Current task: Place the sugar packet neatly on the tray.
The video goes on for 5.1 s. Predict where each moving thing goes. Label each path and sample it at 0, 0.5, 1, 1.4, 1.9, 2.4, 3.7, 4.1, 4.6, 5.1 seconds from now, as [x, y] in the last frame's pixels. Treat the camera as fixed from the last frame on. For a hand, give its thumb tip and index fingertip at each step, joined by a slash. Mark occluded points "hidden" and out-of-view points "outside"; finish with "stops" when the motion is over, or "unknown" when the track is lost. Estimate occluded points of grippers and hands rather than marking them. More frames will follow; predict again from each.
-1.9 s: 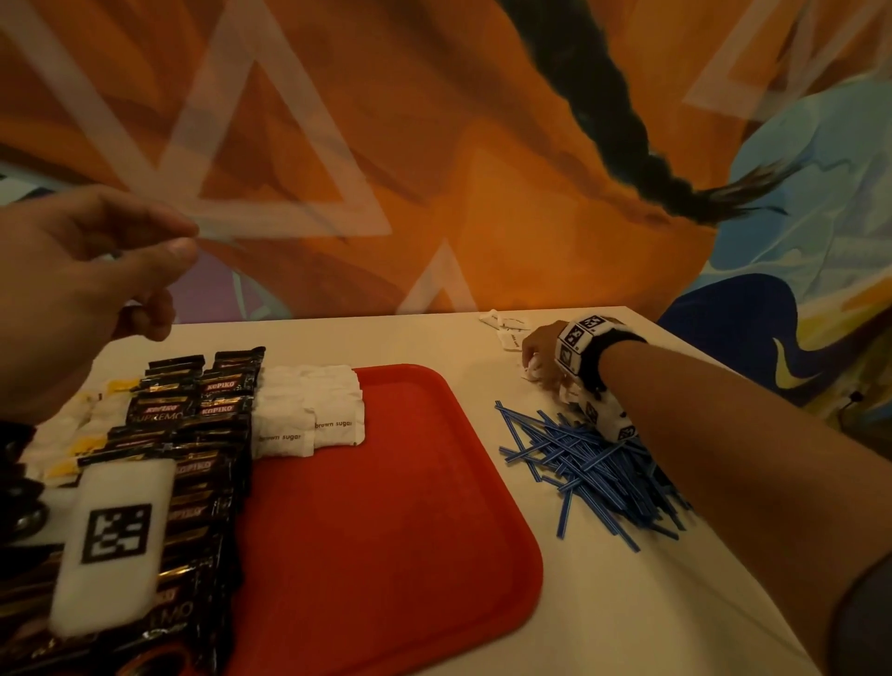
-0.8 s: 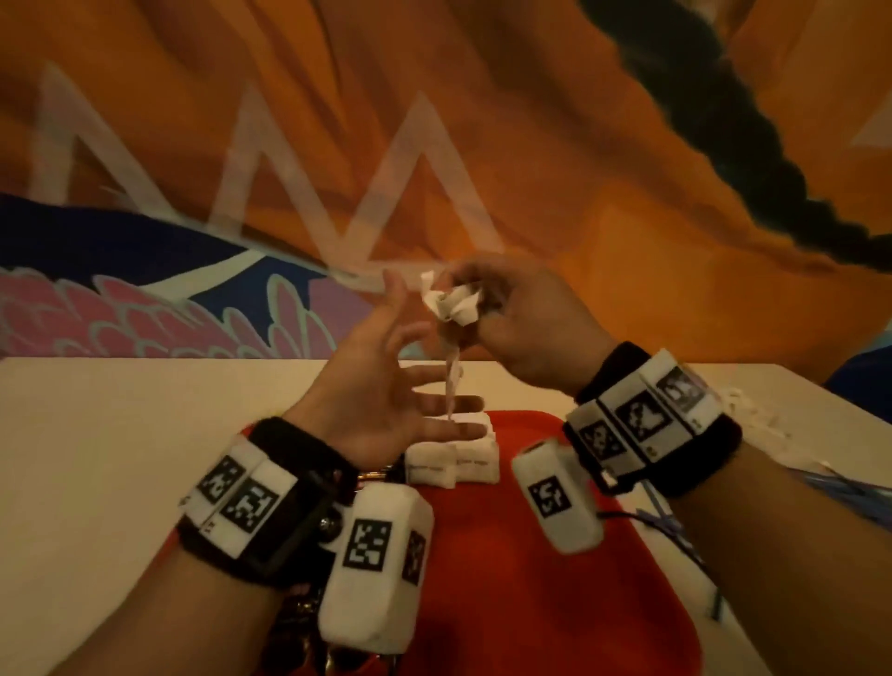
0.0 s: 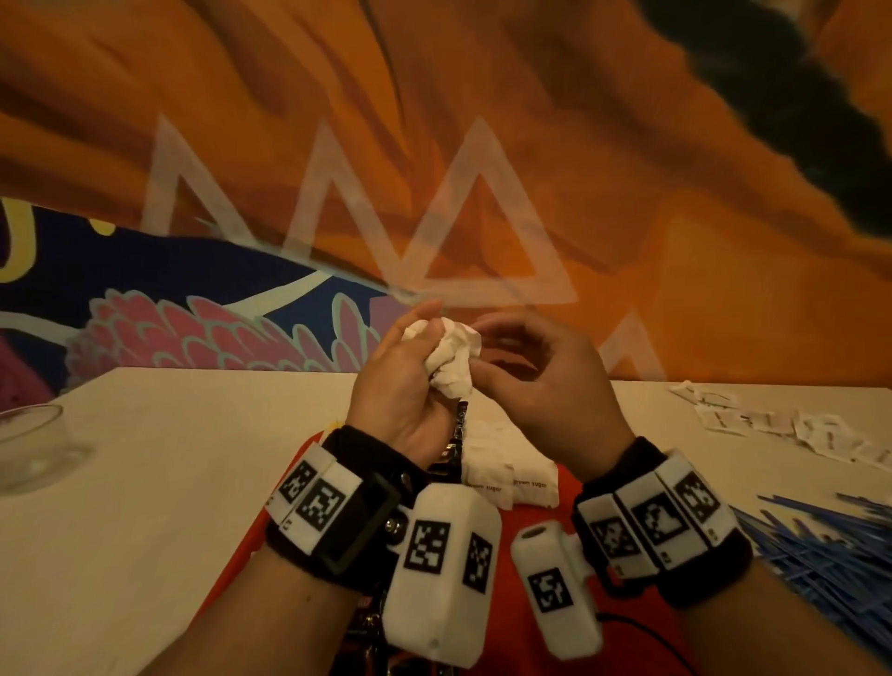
bunch of white sugar packets: [449, 354] [434, 350] [413, 339] [444, 337] [416, 313] [396, 300] [431, 351] [430, 348] [434, 336] [425, 340]
white brown-sugar packet: hidden hidden [508, 355] [517, 342] [515, 381] [532, 486] [536, 495] stops
white brown-sugar packet: hidden hidden hidden hidden hidden hidden [443, 357] [450, 363] [493, 337] [487, 350]
left hand: [440, 320]/[447, 300] [476, 316]/[491, 325] [459, 317]/[460, 328] [495, 340]/[492, 336] [462, 298]/[467, 326] [443, 281]/[448, 302] [436, 284]/[460, 336] [447, 303]/[470, 338] [479, 317]/[475, 349] [473, 325]/[473, 332]
right hand: [459, 361]/[469, 329] [466, 370]/[475, 372] [517, 329]/[531, 328] [543, 299]/[520, 313] [520, 377]/[519, 375] [521, 481]/[535, 471] [447, 363]/[458, 343] [455, 362]/[461, 364] [500, 337]/[501, 336] [491, 359]/[503, 323]

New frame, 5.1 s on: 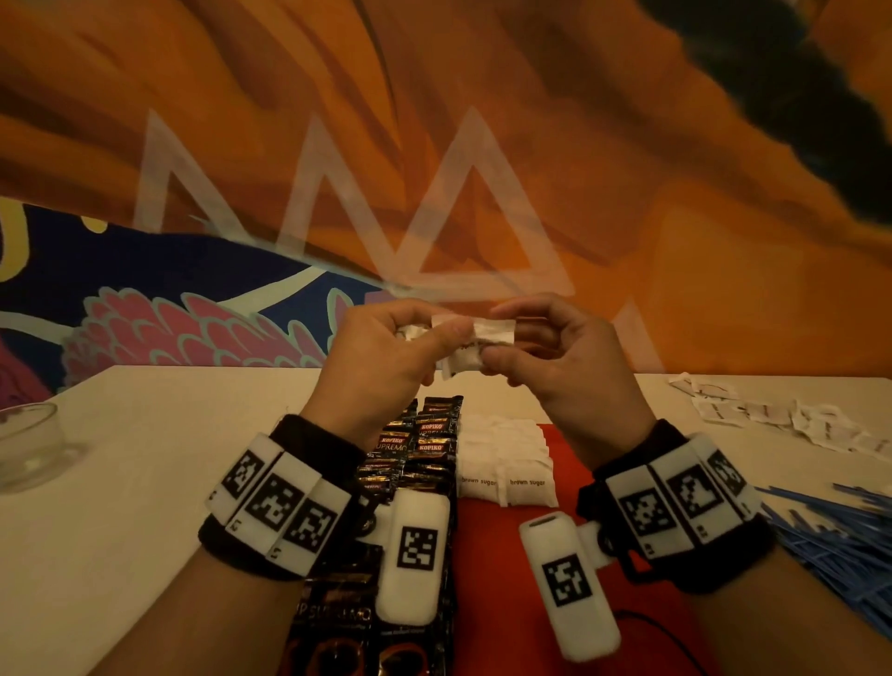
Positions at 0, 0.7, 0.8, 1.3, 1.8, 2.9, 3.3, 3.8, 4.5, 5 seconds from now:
bunch of white sugar packets: [414, 334] [424, 346] [425, 350] [421, 348] [368, 309] [397, 334] [426, 345] [405, 324] [409, 332] [402, 323]
white brown-sugar packet: [474, 343] [486, 330] [496, 318] [492, 339] [486, 471] [483, 490] stops
white brown-sugar packet: hidden hidden hidden hidden hidden hidden hidden [453, 317] [471, 332] [474, 326]
left hand: [463, 318]/[462, 326] [481, 334]/[471, 351] [482, 353]/[473, 355] [482, 345]/[478, 354] [420, 291]/[421, 308] [407, 263]/[434, 322] [417, 267]/[455, 342] [464, 316]/[466, 317] [466, 324]/[465, 315] [450, 291]/[459, 306]
right hand: [481, 353]/[492, 316] [495, 326]/[499, 321] [511, 317]/[508, 319] [498, 348]/[498, 352] [492, 467]/[517, 472] [462, 438]/[460, 432] [448, 348]/[451, 336] [487, 330]/[482, 331] [509, 290]/[489, 314] [510, 300]/[487, 324]

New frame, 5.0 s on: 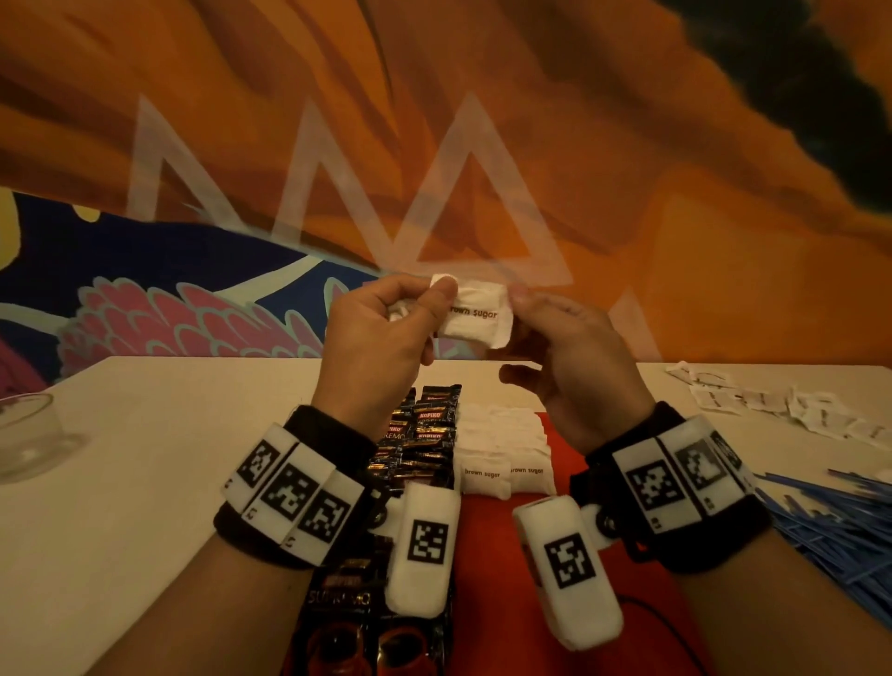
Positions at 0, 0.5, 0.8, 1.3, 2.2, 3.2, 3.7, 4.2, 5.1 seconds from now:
bunch of white sugar packets: [400, 309] [404, 313] [375, 293] [365, 286] [408, 341] hidden hidden hidden [368, 354]
white brown-sugar packet: [472, 311] [468, 328] [506, 419] [525, 479] stops
white brown-sugar packet: hidden hidden hidden hidden hidden [460, 326] [463, 314] [455, 315] [478, 477]
left hand: [448, 276]/[457, 291] [453, 285]/[456, 302] [426, 266]/[424, 287] [418, 261]/[419, 279] [374, 236]/[425, 292] [459, 314]/[464, 313] [456, 321]/[450, 305] [428, 278]/[439, 305] [389, 264]/[404, 290]
right hand: [509, 286]/[486, 310] [481, 344]/[473, 320] [513, 421]/[495, 406] [530, 485]/[511, 469] [441, 340]/[447, 344] [467, 333]/[464, 321] [467, 328]/[467, 317] [499, 288]/[506, 284] [487, 468]/[477, 458]

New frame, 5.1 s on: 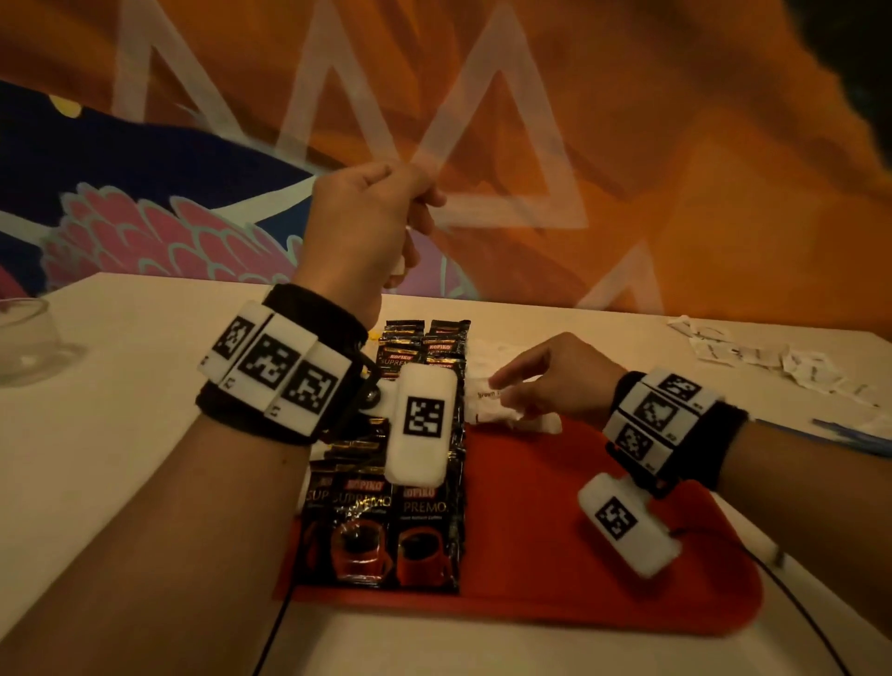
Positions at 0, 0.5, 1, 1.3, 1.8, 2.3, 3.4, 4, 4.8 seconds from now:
bunch of white sugar packets: [397, 268] [394, 266] [419, 267] [435, 258] [460, 279] [451, 287] [452, 293] hidden hidden
white brown-sugar packet: hidden hidden hidden hidden [491, 220] [527, 223] [509, 234] [508, 258] [537, 421]
left hand: [425, 171]/[441, 201] [421, 167]/[437, 199] [435, 223]/[456, 219] [429, 234]/[464, 206] [478, 229]/[512, 191] [493, 228]/[489, 197] [491, 219]/[500, 220] [478, 205]/[485, 232] [444, 171]/[451, 193]
right hand: [498, 397]/[489, 386] [483, 397]/[478, 386] [481, 306]/[478, 295] [482, 238]/[481, 232] [497, 240]/[489, 242] [497, 252]/[510, 233] [528, 227]/[507, 233] [519, 253]/[517, 249] [534, 413]/[551, 399]

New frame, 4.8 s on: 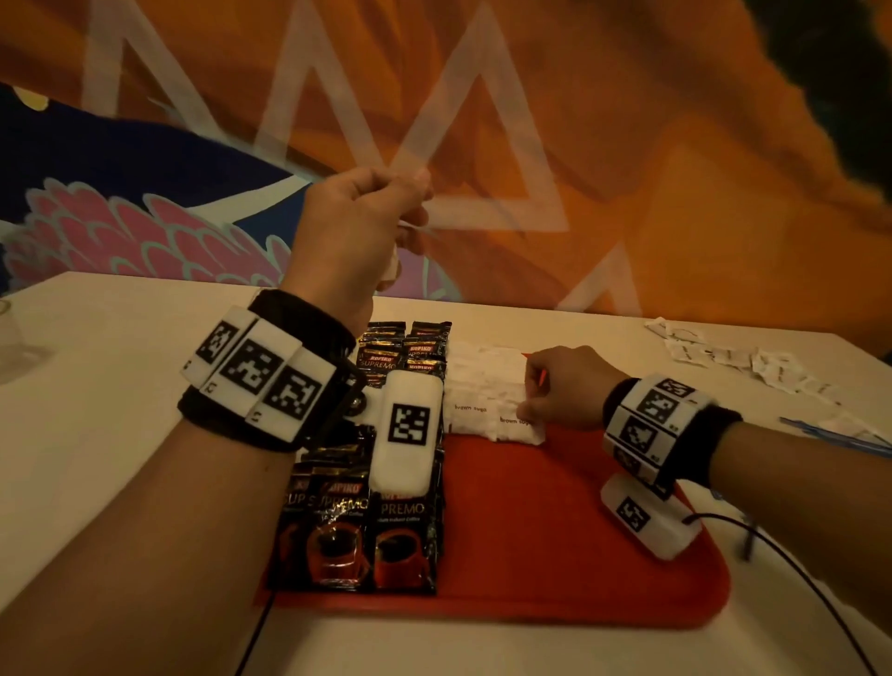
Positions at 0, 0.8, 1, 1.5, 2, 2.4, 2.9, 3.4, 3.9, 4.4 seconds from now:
white brown-sugar packet: [390, 269] [407, 267] [421, 270] [457, 252] [471, 223] [465, 222] [479, 229] [491, 222] [496, 327] [472, 420]
left hand: [421, 173]/[429, 195] [375, 128]/[440, 197] [389, 132]/[453, 203] [465, 181]/[483, 227] [459, 212]/[445, 197] [463, 198]/[433, 197] [467, 205]/[430, 193] [472, 233]/[488, 193] [437, 218]/[453, 186] [431, 179]/[444, 158]
right hand: [513, 413]/[530, 399] [468, 311]/[470, 294] [437, 229]/[439, 239] [474, 237]/[484, 242] [470, 240]/[508, 206] [477, 242]/[478, 222] [516, 206]/[535, 180] [488, 242]/[503, 183] [492, 329]/[502, 324] [463, 421]/[475, 404]

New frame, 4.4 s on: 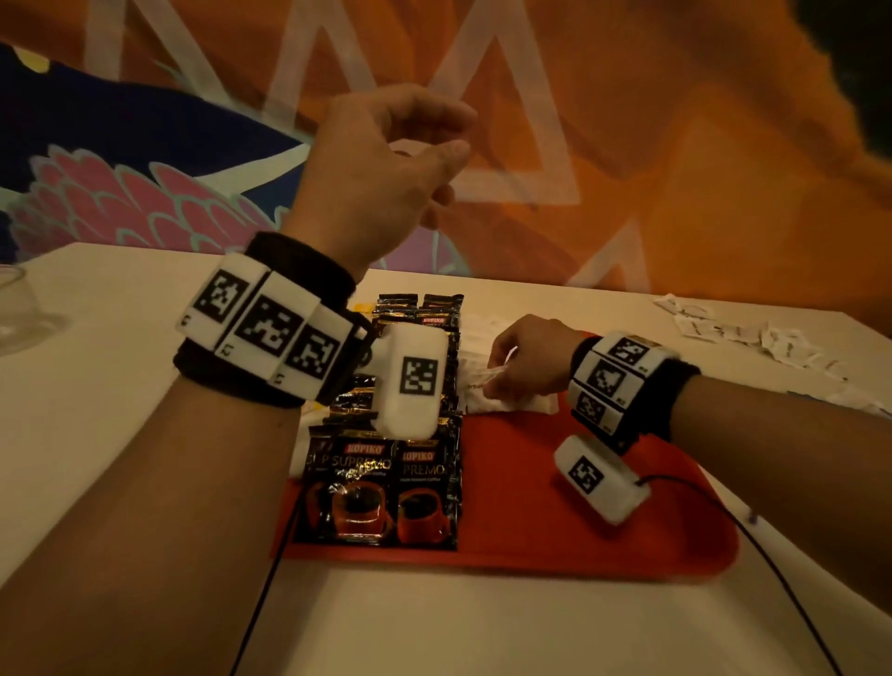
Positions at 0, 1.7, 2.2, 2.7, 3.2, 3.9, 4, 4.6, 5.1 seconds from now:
bunch of white sugar packets: [790, 347] hidden hidden [698, 225] [475, 223] [413, 170] [456, 177] [448, 173] [421, 155]
white brown-sugar packet: hidden hidden hidden hidden hidden [543, 181] [550, 180] [522, 206] [517, 258]

